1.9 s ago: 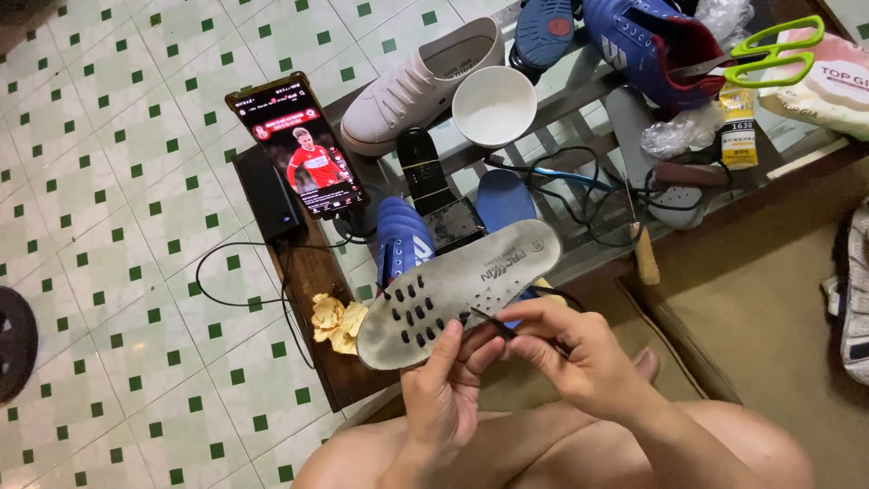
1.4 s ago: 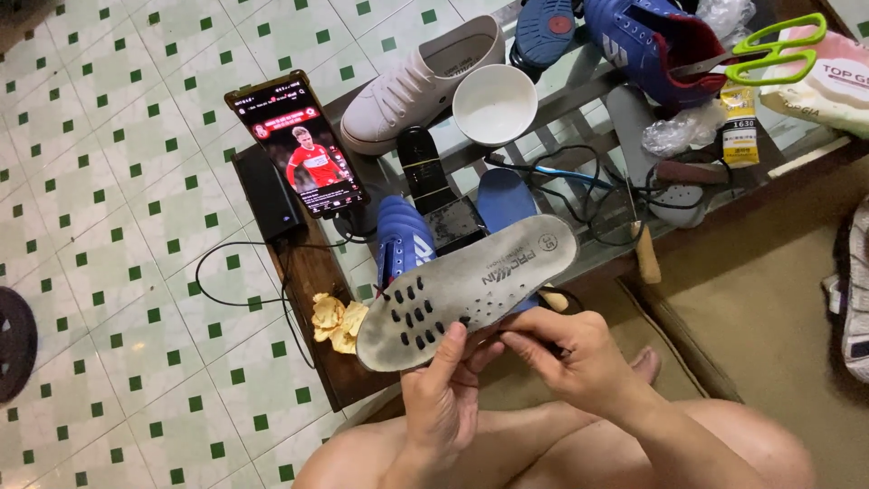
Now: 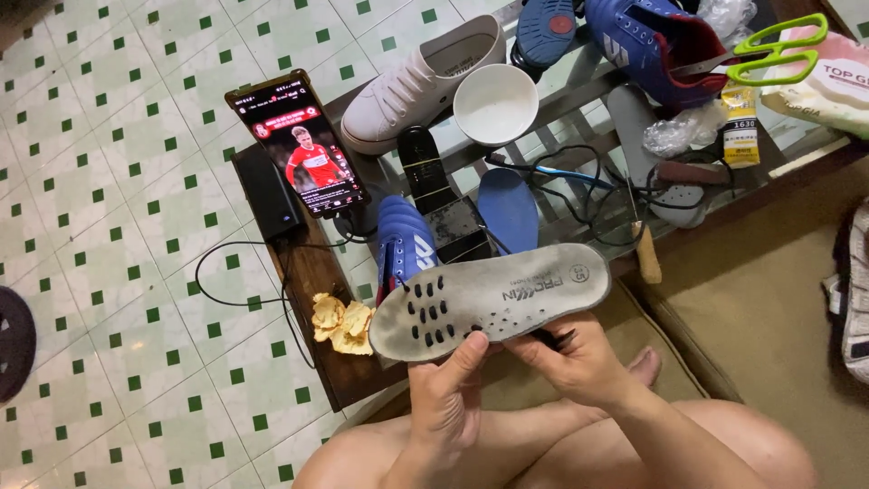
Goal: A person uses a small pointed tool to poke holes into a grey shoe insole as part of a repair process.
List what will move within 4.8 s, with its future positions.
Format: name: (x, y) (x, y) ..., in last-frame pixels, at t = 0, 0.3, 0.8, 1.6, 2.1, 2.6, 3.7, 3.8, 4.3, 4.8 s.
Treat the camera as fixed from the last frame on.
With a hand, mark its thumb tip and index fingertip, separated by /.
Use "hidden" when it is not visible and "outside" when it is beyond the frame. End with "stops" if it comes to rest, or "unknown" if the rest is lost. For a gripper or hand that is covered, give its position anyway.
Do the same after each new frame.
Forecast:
grey perforated insole: (486, 300) (484, 299) (486, 304) (500, 312) (487, 304) (485, 303) (464, 307) (464, 309) (462, 317) (476, 315)
pointed metal tweezers: hidden hidden hidden hidden hidden hidden (537, 335) (528, 337) (513, 336) (523, 342)
black shoelace: (550, 338) (541, 339) (545, 338) (554, 348) (549, 331) (565, 322) hidden hidden (561, 305) hidden
left hand: (479, 343)/(455, 304) (482, 344)/(455, 303) (482, 350)/(454, 306) (486, 354)/(489, 326) (480, 349)/(485, 324) (474, 343)/(485, 325) (477, 346)/(461, 315) (479, 348)/(465, 322) (488, 350)/(478, 331) (488, 355)/(475, 328)
right hand: (516, 346)/(500, 328) (514, 338)/(500, 321) (517, 343)/(501, 325) (525, 362)/(515, 350) (509, 349)/(505, 326) (516, 346)/(509, 315) (570, 350)/(547, 309) (553, 349)/(537, 311) (546, 353)/(525, 322) (567, 344)/(539, 332)

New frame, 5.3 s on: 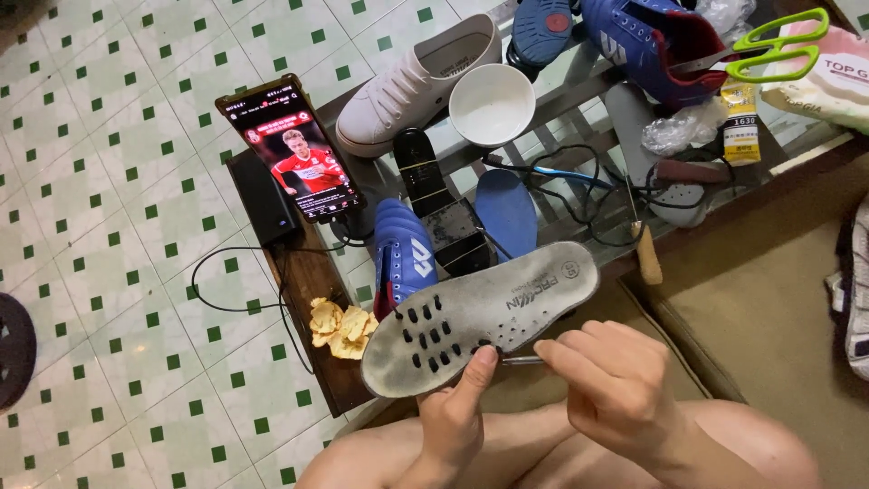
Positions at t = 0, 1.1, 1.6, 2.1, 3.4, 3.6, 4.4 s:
pointed metal tweezers: (524, 360) (522, 363) (525, 348) (524, 348) (522, 337) (523, 335) (517, 332)
left hand: (485, 358)/(471, 332) (487, 360)/(480, 322) (487, 359)/(471, 324) (484, 356)/(475, 324) (477, 346)/(480, 321) (476, 344)/(481, 321) (473, 339)/(485, 326)
right hand: (565, 359)/(541, 346) (554, 371)/(528, 358) (547, 356)/(540, 366) (543, 355)/(533, 367) (539, 346)/(527, 357) (538, 345)/(527, 351) (529, 341)/(518, 349)

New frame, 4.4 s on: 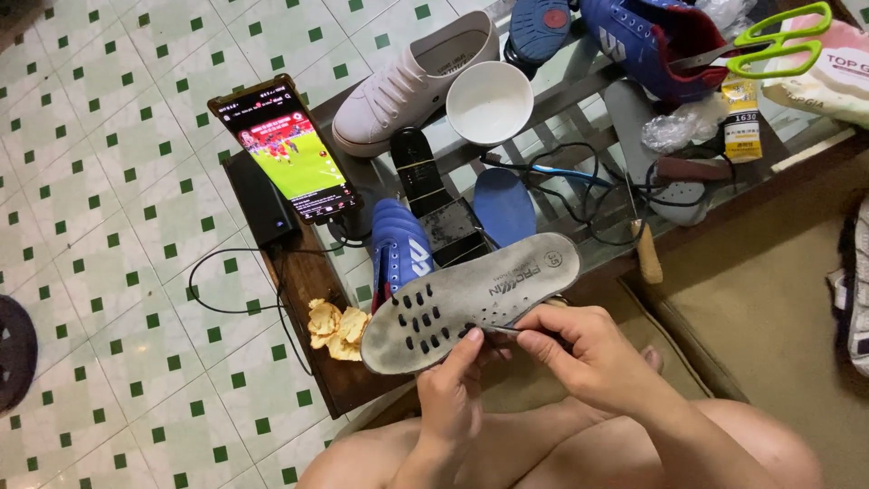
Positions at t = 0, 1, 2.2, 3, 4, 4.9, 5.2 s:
right hand: (525, 341)/(515, 349) (517, 340)/(508, 346) (510, 340)/(502, 342) stops

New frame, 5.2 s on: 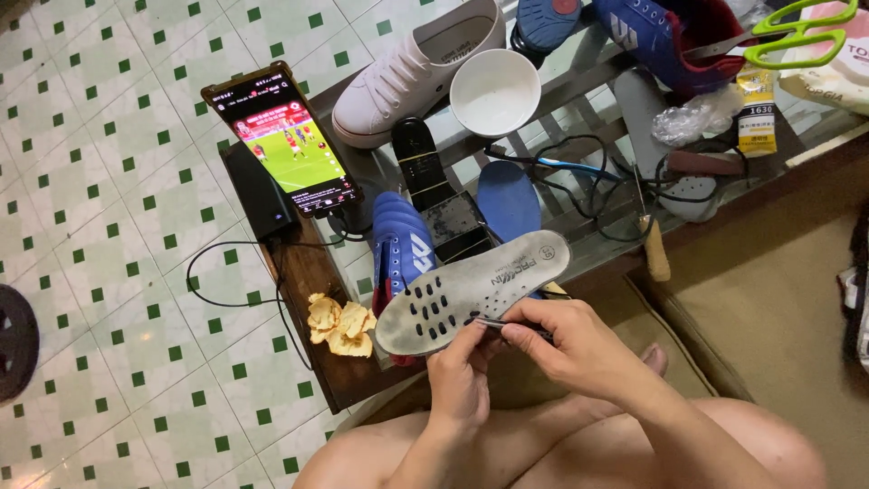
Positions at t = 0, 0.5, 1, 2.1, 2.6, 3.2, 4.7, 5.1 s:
grey perforated insole: (471, 292) (472, 292) (470, 293) (468, 292) (468, 292) (468, 289) (474, 316) (505, 303)
pointed metal tweezers: (515, 326) (514, 326) (514, 324) (509, 322) (508, 321) (507, 318) (519, 349) (666, 309)
left hand: (473, 326)/(485, 317) (475, 326)/(487, 321) (475, 324)/(490, 322) (475, 325)/(483, 314) (478, 326)/(487, 318) (474, 323)/(484, 311) (452, 356)/(469, 342) (458, 334)/(475, 342)
right hand: (511, 337)/(503, 338) (512, 336)/(504, 339) (511, 333)/(503, 337) (508, 330)/(501, 331) (507, 329)/(502, 332) (507, 327)/(502, 330) (546, 357)/(534, 334) (629, 306)/(632, 281)

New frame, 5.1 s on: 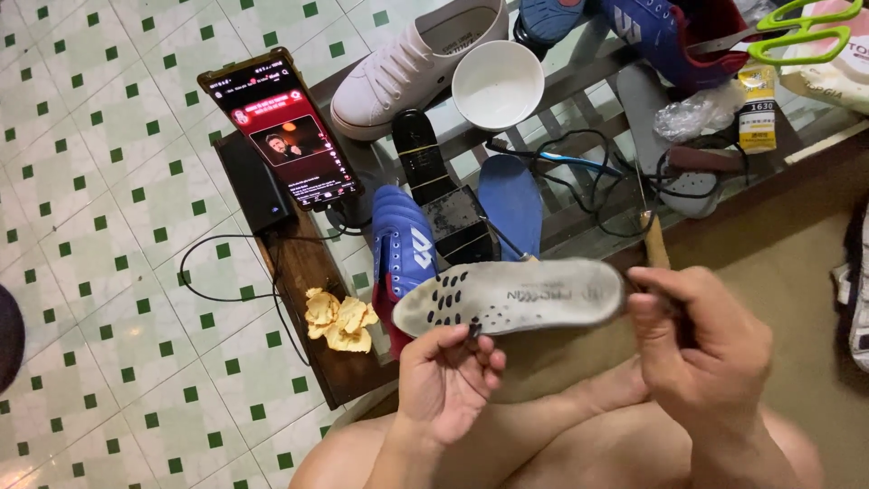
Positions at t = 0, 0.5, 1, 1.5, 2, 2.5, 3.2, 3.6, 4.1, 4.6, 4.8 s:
grey perforated insole: (505, 299) (499, 295) (510, 311) (505, 320) (503, 321) (481, 316) (519, 316) (489, 300) (495, 283) (519, 311) (531, 329)
pointed metal tweezers: (668, 306) (660, 354) (542, 378) (558, 387) (593, 352) (586, 353) (589, 319) (588, 311) (526, 395) (554, 363) (564, 351)
black shoelace: (505, 358) (511, 350) (517, 341) (521, 347) (537, 345) (519, 292) (506, 335) (512, 326) (513, 297) (511, 329) (521, 349)
left hand: (458, 330)/(475, 338) (458, 328)/(477, 334) (491, 355)/(493, 328) (507, 362)/(506, 336) (499, 359)/(504, 325) (472, 341)/(519, 355) (476, 331)/(461, 284) (490, 342)/(462, 285) (492, 340)/(491, 300) (484, 330)/(491, 340) (498, 344)/(500, 309)
right hand: (631, 302)/(634, 278) (621, 325)/(621, 309) (567, 370)/(533, 344) (573, 383)/(535, 360) (559, 348)/(550, 338) (583, 353)/(554, 329) (559, 341)/(555, 338) (559, 326)/(550, 320) (536, 342)/(522, 327) (582, 303)/(577, 275) (561, 327)/(543, 314)

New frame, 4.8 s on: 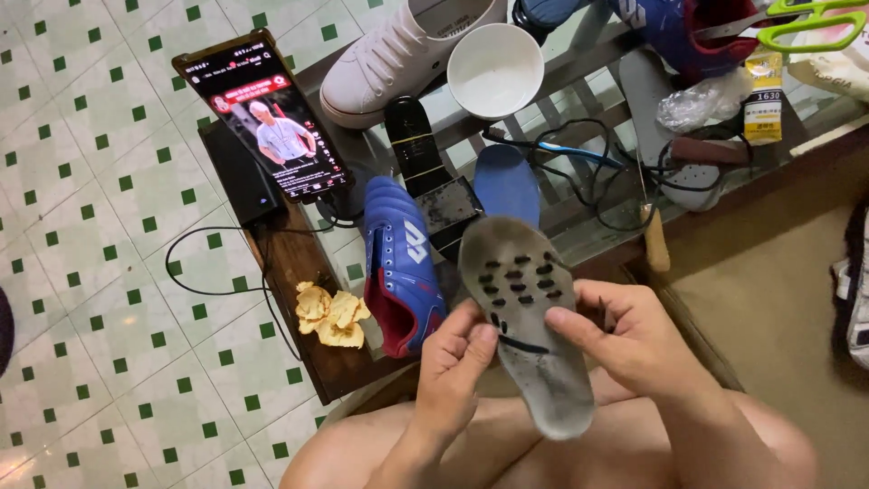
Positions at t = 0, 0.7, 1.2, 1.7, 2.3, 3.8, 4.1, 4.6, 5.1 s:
grey perforated insole: (530, 323) (531, 311) (542, 293) (584, 314) (530, 368) (466, 336) (483, 376) (476, 326) (478, 324)
pointed metal tweezers: (564, 347) (599, 307) (595, 301) (625, 273) (534, 320) (576, 446) (577, 473) (592, 411) (598, 352)
black shoelace: (519, 344) (487, 316) (487, 307) (510, 317) (545, 371) (512, 371) (496, 331) (527, 359) (525, 343)
left hand: (495, 339)/(497, 301) (483, 328)/(487, 318) (496, 342)/(486, 323) (473, 362)/(486, 342) (509, 381)/(470, 269) (493, 353)/(473, 337) (429, 393)/(463, 378) (476, 332)/(478, 315) (475, 334)/(468, 307)
right hand: (561, 321)/(542, 307) (557, 317)/(537, 302) (550, 314)/(537, 298) (584, 316)/(562, 303) (515, 349)/(479, 347) (545, 376)/(543, 375) (538, 398)/(545, 403) (565, 365)/(544, 358) (560, 345)/(555, 314)

